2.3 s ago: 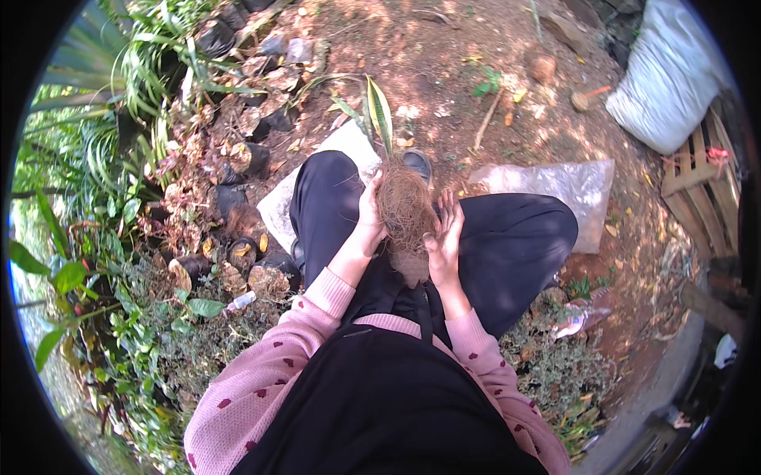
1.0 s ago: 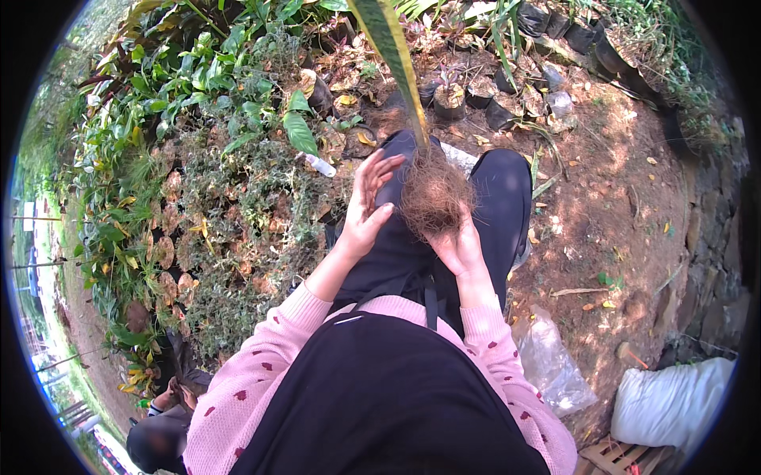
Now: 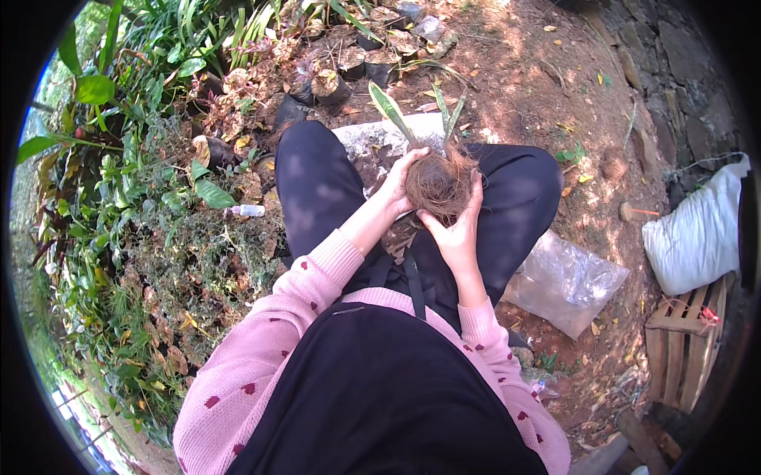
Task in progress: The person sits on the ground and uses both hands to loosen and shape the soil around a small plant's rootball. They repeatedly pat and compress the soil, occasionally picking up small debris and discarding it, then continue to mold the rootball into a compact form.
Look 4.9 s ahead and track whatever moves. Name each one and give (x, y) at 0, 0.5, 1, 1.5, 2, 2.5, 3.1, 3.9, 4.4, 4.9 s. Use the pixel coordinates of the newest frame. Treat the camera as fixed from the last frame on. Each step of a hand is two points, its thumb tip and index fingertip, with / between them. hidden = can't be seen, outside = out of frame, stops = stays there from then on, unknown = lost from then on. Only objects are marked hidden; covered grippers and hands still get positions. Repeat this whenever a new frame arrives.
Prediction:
snake plant with fiber-wrapped rootball: (436, 183) (411, 216) (398, 208) (385, 189) (385, 181) (403, 184) (422, 186) (435, 200) (425, 193) (428, 195)
left hand: (422, 150)/(440, 155) (412, 197)/(421, 201) (391, 183)/(403, 185) (389, 186)/(378, 174) (364, 170)/(382, 168) (409, 186)/(403, 168) (422, 194)/(415, 163) (429, 181)/(439, 181) (403, 163)/(431, 167) (424, 173)/(433, 170)
right hand: (421, 217)/(475, 174) (421, 207)/(421, 195) (410, 188)/(411, 183) (394, 182)/(404, 174) (405, 175)/(422, 166) (424, 173)/(428, 164) (442, 173)/(433, 169) (467, 177)/(464, 166) (450, 176)/(453, 169) (485, 175)/(475, 162)

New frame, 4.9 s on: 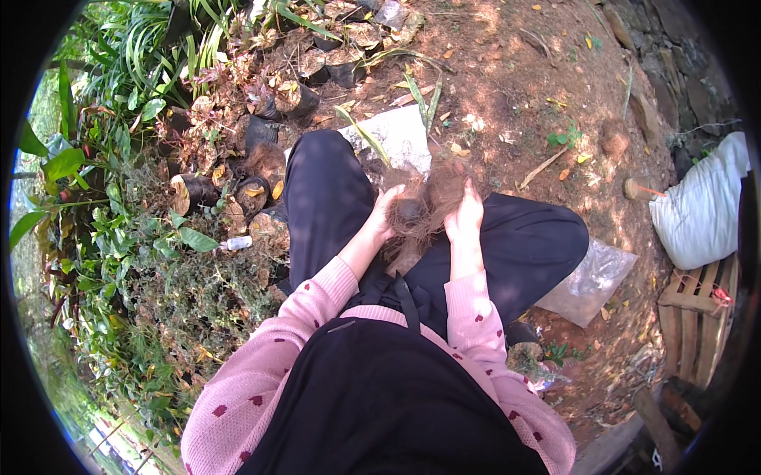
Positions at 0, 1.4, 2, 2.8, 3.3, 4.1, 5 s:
snake plant with fiber-wrapped rootball: (409, 208) (396, 204) (388, 185) (391, 202) (409, 208) (391, 193) (385, 197)
left hand: (401, 186)/(413, 178) (391, 198)/(405, 190) (367, 168)/(388, 166) (385, 182)/(389, 173) (402, 198)/(392, 176) (381, 185)/(394, 188) (386, 184)/(380, 172)
right hand: (469, 177)/(457, 163) (399, 192)/(398, 180) (431, 203)/(440, 160) (394, 189)/(390, 177) (409, 190)/(413, 168) (389, 207)/(391, 189) (415, 185)/(419, 168)

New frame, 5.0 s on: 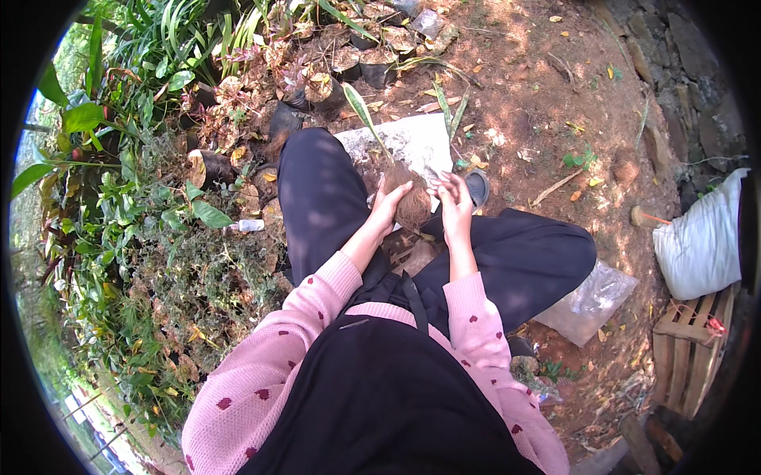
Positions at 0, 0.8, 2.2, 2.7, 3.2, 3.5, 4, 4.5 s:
snake plant with fiber-wrapped rootball: (407, 196) (399, 206) (438, 203) (416, 211) (405, 199) (415, 191) (402, 201) (401, 192)
left hand: (409, 183)/(403, 171) (396, 182)/(399, 180) (412, 170)/(425, 167) (406, 181)/(425, 191) (392, 178)/(402, 180) (395, 179)/(408, 178) (392, 179)/(408, 179) (394, 179)/(401, 175)
right hand: (438, 188)/(442, 171) (410, 193)/(409, 183) (445, 180)/(454, 174) (427, 181)/(429, 176) (403, 187)/(419, 177) (404, 193)/(434, 175) (399, 196)/(420, 174) (401, 193)/(422, 172)

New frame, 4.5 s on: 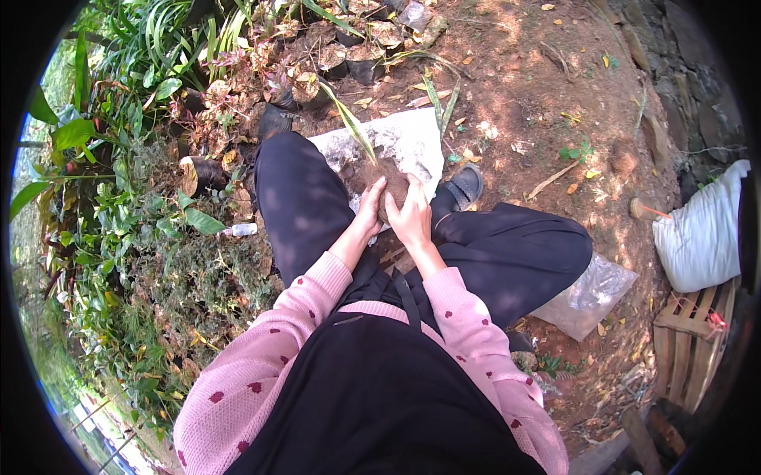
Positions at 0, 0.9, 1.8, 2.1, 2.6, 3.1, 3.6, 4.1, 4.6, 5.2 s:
snake plant with fiber-wrapped rootball: (390, 191) (384, 190) (369, 186) (366, 185) (372, 184) (378, 180) (368, 179) (372, 162) (352, 186) (388, 217)
left hand: (383, 179)/(390, 173) (376, 175)/(389, 169) (356, 170)/(370, 168) (359, 167)/(361, 163) (360, 164)/(369, 164) (356, 159)/(372, 157) (348, 161)/(360, 159) (371, 165)/(346, 145) (335, 185)/(349, 177) (384, 215)/(373, 198)
right hand: (389, 193)/(411, 171) (382, 195)/(402, 175) (361, 193)/(382, 172) (371, 173)/(380, 169) (378, 177)/(394, 163) (391, 189)/(395, 173) (363, 193)/(367, 175) (397, 140)/(397, 129) (356, 158)/(357, 149) (409, 191)/(411, 191)

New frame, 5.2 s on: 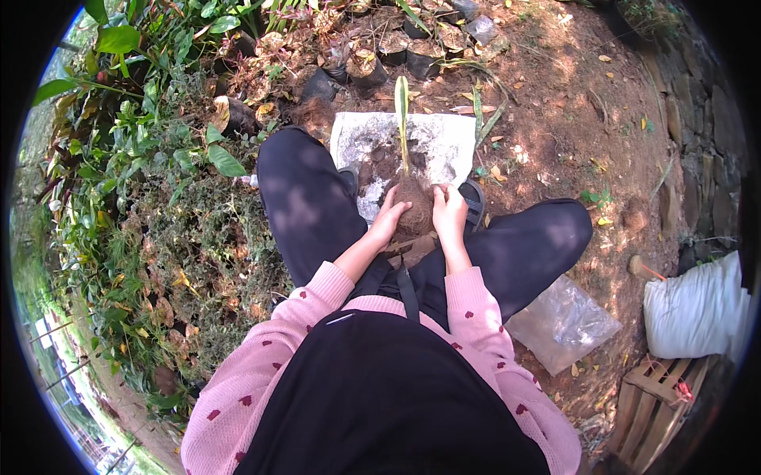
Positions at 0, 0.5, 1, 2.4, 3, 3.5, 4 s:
snake plant with fiber-wrapped rootball: (411, 207) (406, 195) (408, 186) (415, 178) (422, 191) stops
left hand: (410, 203)/(401, 185) (409, 196)/(402, 173) (389, 171)/(393, 163) (399, 166)/(410, 165) (405, 177)/(417, 167) (402, 178)/(414, 166) (417, 183)/(428, 182)
right hand: (438, 188)/(439, 189) (406, 191)/(411, 176) (439, 178)/(443, 162) (407, 208)/(408, 205) (440, 185)/(447, 167) (421, 191)/(433, 165) (436, 183)/(443, 173)

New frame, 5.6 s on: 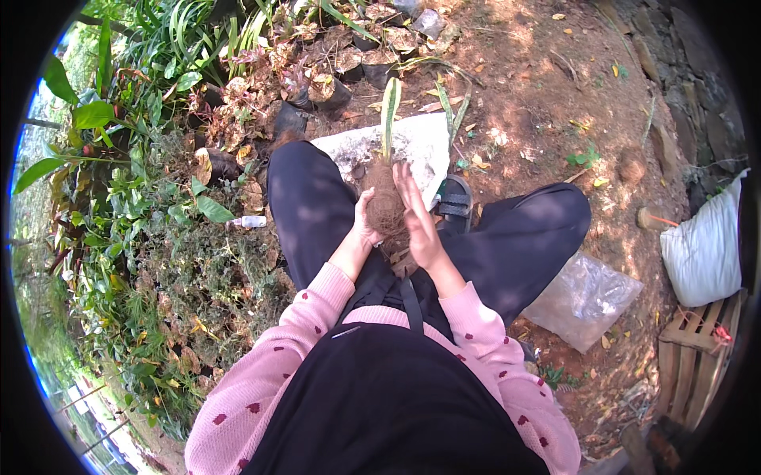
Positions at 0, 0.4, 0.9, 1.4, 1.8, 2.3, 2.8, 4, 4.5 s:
snake plant with fiber-wrapped rootball: (384, 201) (384, 196) (394, 194) (390, 181) (406, 190) (396, 195) (388, 196) (372, 182) (378, 203)
left hand: (371, 188)/(397, 178) (359, 184)/(393, 169) (377, 182)/(400, 178) (383, 178)/(389, 170) (385, 175)/(394, 164) (389, 177)/(402, 175) (372, 176)/(390, 175) (363, 194)/(360, 191) (371, 204)/(362, 197)
right hand: (409, 209)/(412, 169) (385, 207)/(407, 160) (425, 181)/(416, 168) (383, 196)/(412, 165) (416, 180)/(418, 168) (410, 184)/(406, 172) (381, 206)/(382, 181) (374, 204)/(379, 174) (382, 219)/(390, 193)

